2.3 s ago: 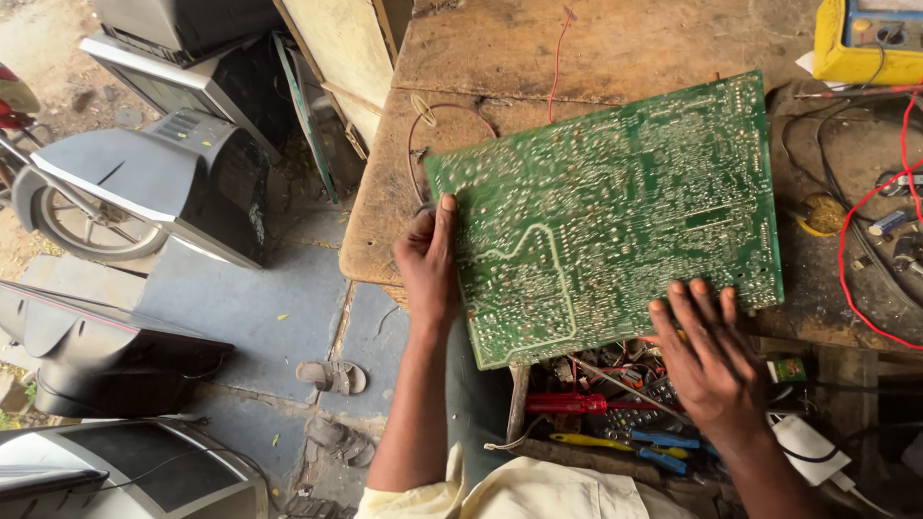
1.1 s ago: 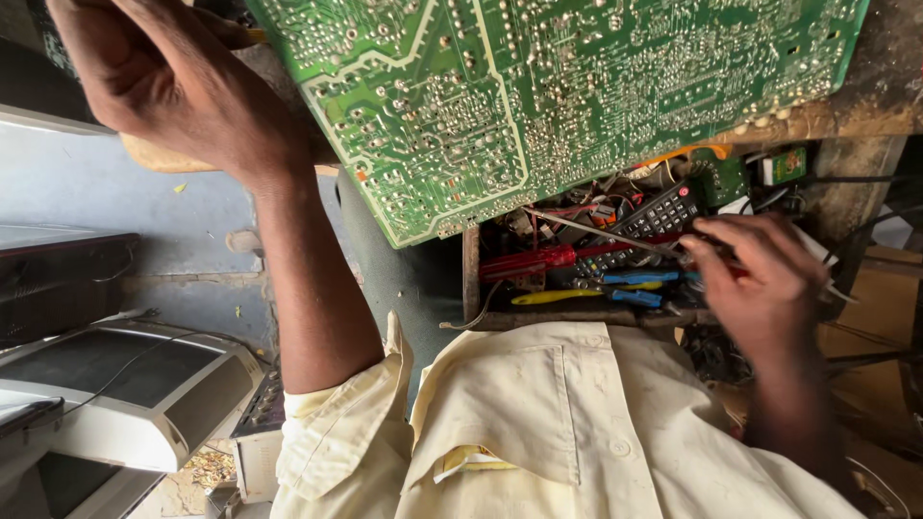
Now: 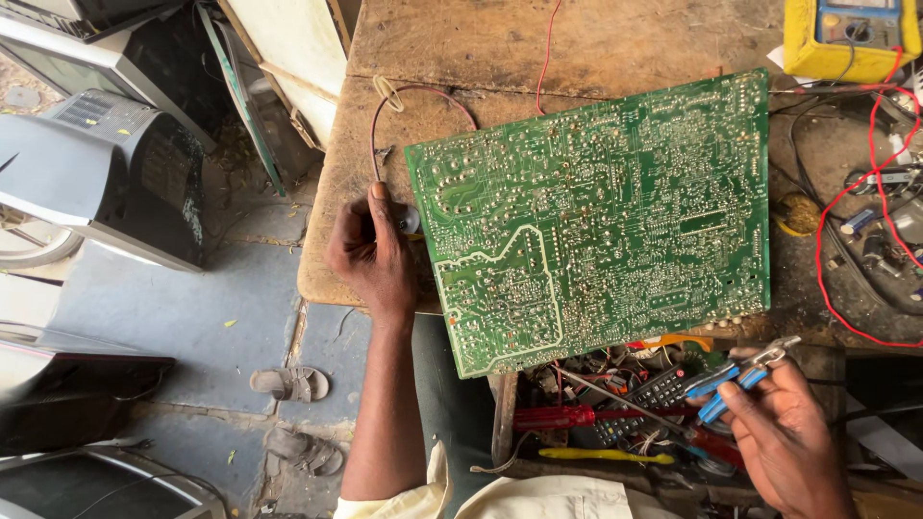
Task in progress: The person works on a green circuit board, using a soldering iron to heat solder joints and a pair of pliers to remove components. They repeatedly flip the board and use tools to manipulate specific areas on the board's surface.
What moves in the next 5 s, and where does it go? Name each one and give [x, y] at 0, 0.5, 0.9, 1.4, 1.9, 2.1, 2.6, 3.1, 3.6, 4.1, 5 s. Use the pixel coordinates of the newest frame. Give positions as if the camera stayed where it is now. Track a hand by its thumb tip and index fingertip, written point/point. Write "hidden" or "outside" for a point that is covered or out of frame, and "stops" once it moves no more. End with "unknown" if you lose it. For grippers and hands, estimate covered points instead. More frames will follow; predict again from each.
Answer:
blue-handled pliers: [738, 378] [736, 367] [748, 372] [767, 388] [696, 405] [686, 415] [645, 457] [668, 294] [628, 256] [628, 254] [632, 261]
right hand: [732, 389]/[732, 369] [726, 381]/[733, 362] [724, 384]/[732, 366] [742, 390]/[769, 341] [686, 414]/[679, 373] [698, 394]/[659, 375] [671, 433]/[606, 409] [656, 299]/[673, 250] [611, 274]/[633, 226] [609, 274]/[632, 228] [610, 272]/[645, 229]

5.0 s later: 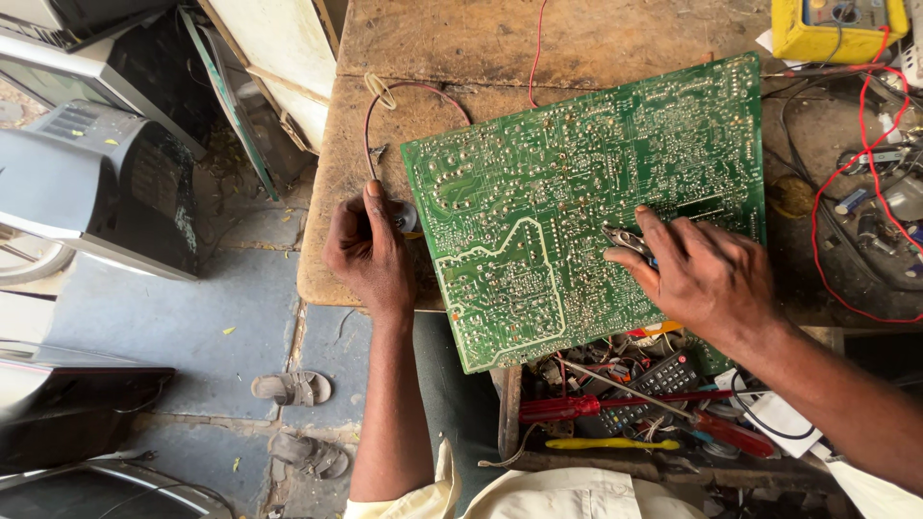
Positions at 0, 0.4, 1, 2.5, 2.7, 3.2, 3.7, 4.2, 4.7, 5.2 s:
blue-handled pliers: [637, 245] [632, 242] [665, 366] [841, 341] [846, 338] [850, 332] [842, 316] [683, 229] [640, 223] [638, 223]
right hand: [614, 258]/[648, 214] [616, 259]/[665, 252] [657, 341]/[636, 358] [810, 330]/[839, 328] [811, 332]/[842, 333] [817, 320]/[853, 304] [819, 311]/[831, 286] [654, 258]/[661, 201] [620, 242]/[648, 192] [615, 241]/[655, 200]

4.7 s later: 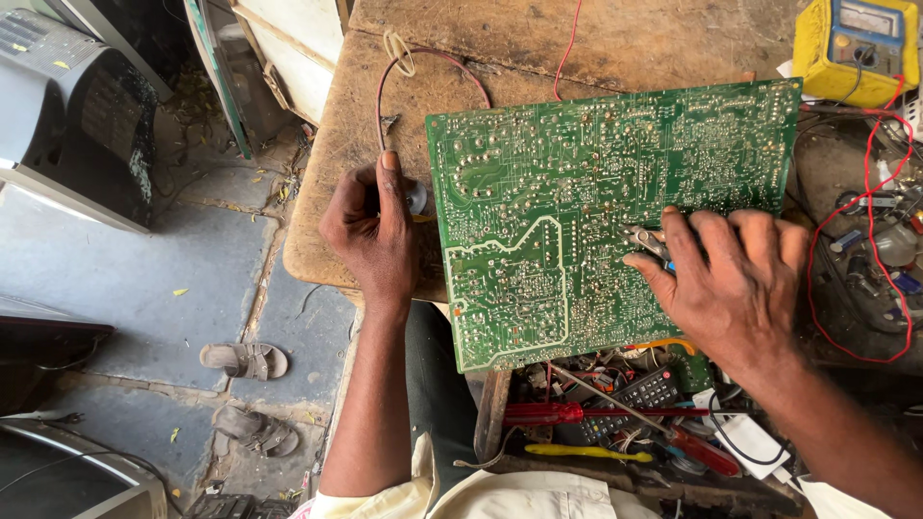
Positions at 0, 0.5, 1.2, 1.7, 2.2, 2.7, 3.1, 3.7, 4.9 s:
green circuit board: [609, 225] [609, 225] [609, 225] [609, 225] [609, 225] [609, 225] [625, 233] [618, 238] [535, 236]
blue-handled pliers: [656, 245] [653, 244] [654, 280] [629, 409] [650, 416] [660, 419] [660, 425] [637, 439] [631, 444]
left hand: [387, 160]/[399, 182] [385, 162]/[398, 186] [385, 163]/[398, 183] [391, 163]/[402, 184] [369, 182]/[391, 191] [447, 331]/[421, 310] [506, 360]/[484, 332] [501, 360]/[480, 332] [466, 388]/[412, 359]
right hand: [631, 261]/[670, 215] [625, 259]/[673, 223] [628, 300]/[672, 259] [614, 420]/[626, 377] [634, 414]/[659, 387] [651, 410]/[673, 393] [651, 408]/[672, 392] [630, 422]/[649, 406] outside

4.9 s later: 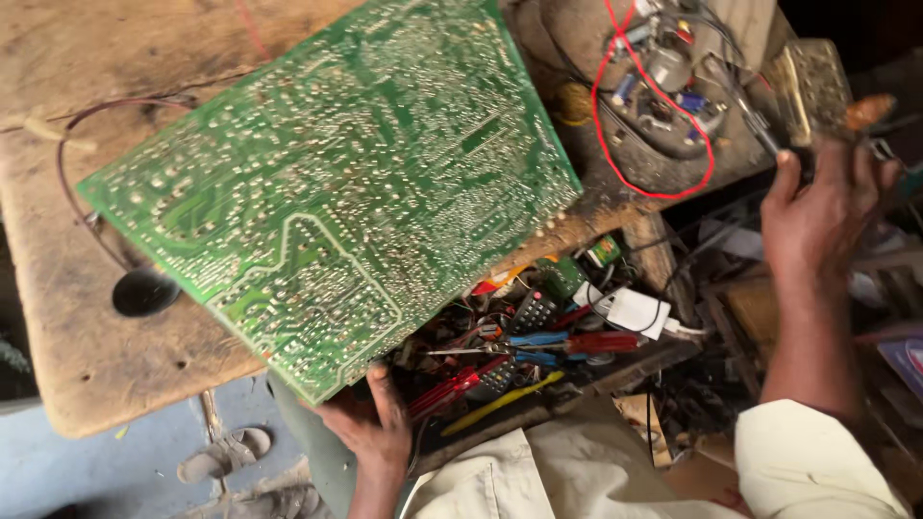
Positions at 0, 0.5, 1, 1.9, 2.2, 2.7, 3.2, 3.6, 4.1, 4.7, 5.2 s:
green circuit board: [361, 195] [420, 168] [417, 169] [414, 162] [415, 159] [417, 157] [416, 156] [418, 155] [407, 172] [398, 180] [418, 152]
soldering iron: [764, 137] hidden hidden [606, 231] [597, 230] [595, 213] [597, 216] [589, 226] [585, 251] [717, 189] [624, 253]
left hand: [377, 370]/[304, 376] [398, 339]/[355, 325] [399, 338]/[349, 328] [408, 340]/[298, 357] [409, 339]/[299, 354] [404, 338]/[298, 350] [405, 337]/[300, 350] [405, 337]/[299, 350] [396, 346]/[293, 366] [397, 353]/[294, 369] [405, 334]/[299, 349]

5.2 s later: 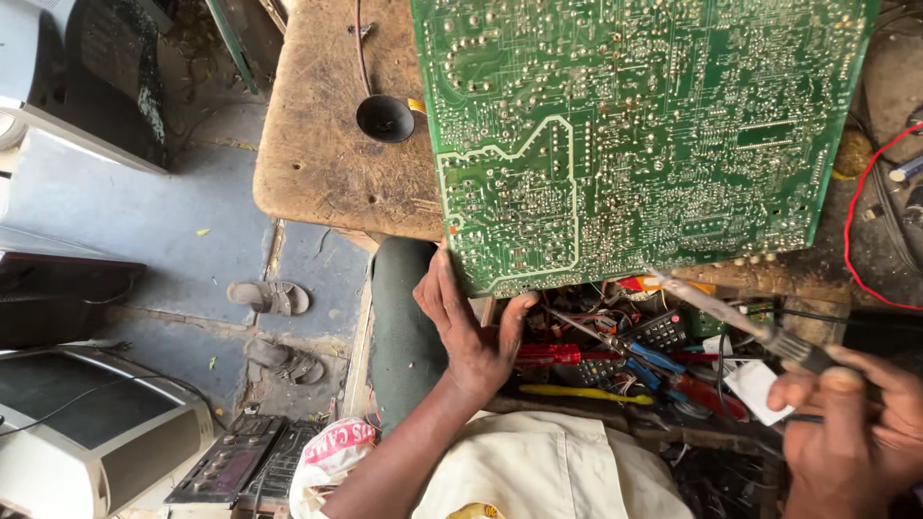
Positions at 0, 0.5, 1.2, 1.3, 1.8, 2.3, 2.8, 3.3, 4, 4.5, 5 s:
soldering iron: [779, 340] [747, 319] [749, 310] [746, 312] [741, 311] [736, 317] [773, 326] [904, 242] [750, 284] [761, 279] [776, 255]
right hand: [841, 379]/[839, 377] [803, 347]/[792, 344] [792, 331]/[788, 324] [793, 330]/[789, 326] [776, 329]/[771, 326] [772, 336]/[763, 335] [810, 353]/[799, 348] [885, 380]/[879, 369] [804, 309]/[799, 309] [819, 306]/[818, 294] [842, 271]/[835, 263]

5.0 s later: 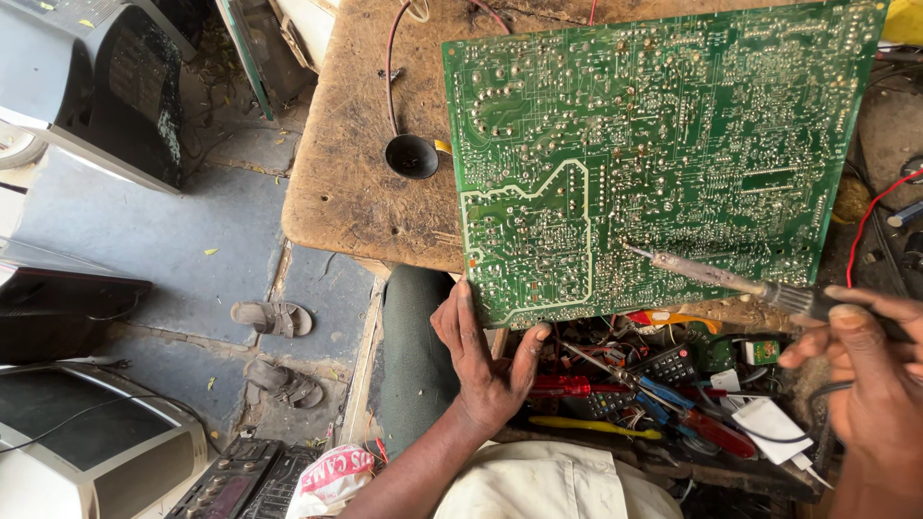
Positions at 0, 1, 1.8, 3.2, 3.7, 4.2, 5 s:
green circuit board: [649, 169] [644, 167] [654, 163] [655, 165] [658, 168] [606, 184] [593, 189]
soldering iron: [782, 296] [764, 304] [757, 300] hidden hidden outside hidden
left hand: [541, 327]/[462, 283] [539, 325]/[463, 285] [539, 322]/[463, 285] [544, 318]/[468, 281] [545, 319]/[463, 282] [520, 344]/[421, 298] [512, 341]/[423, 306]
right hand: [848, 314]/[840, 306] [813, 332]/[813, 326] [801, 323]/[799, 318] unknown

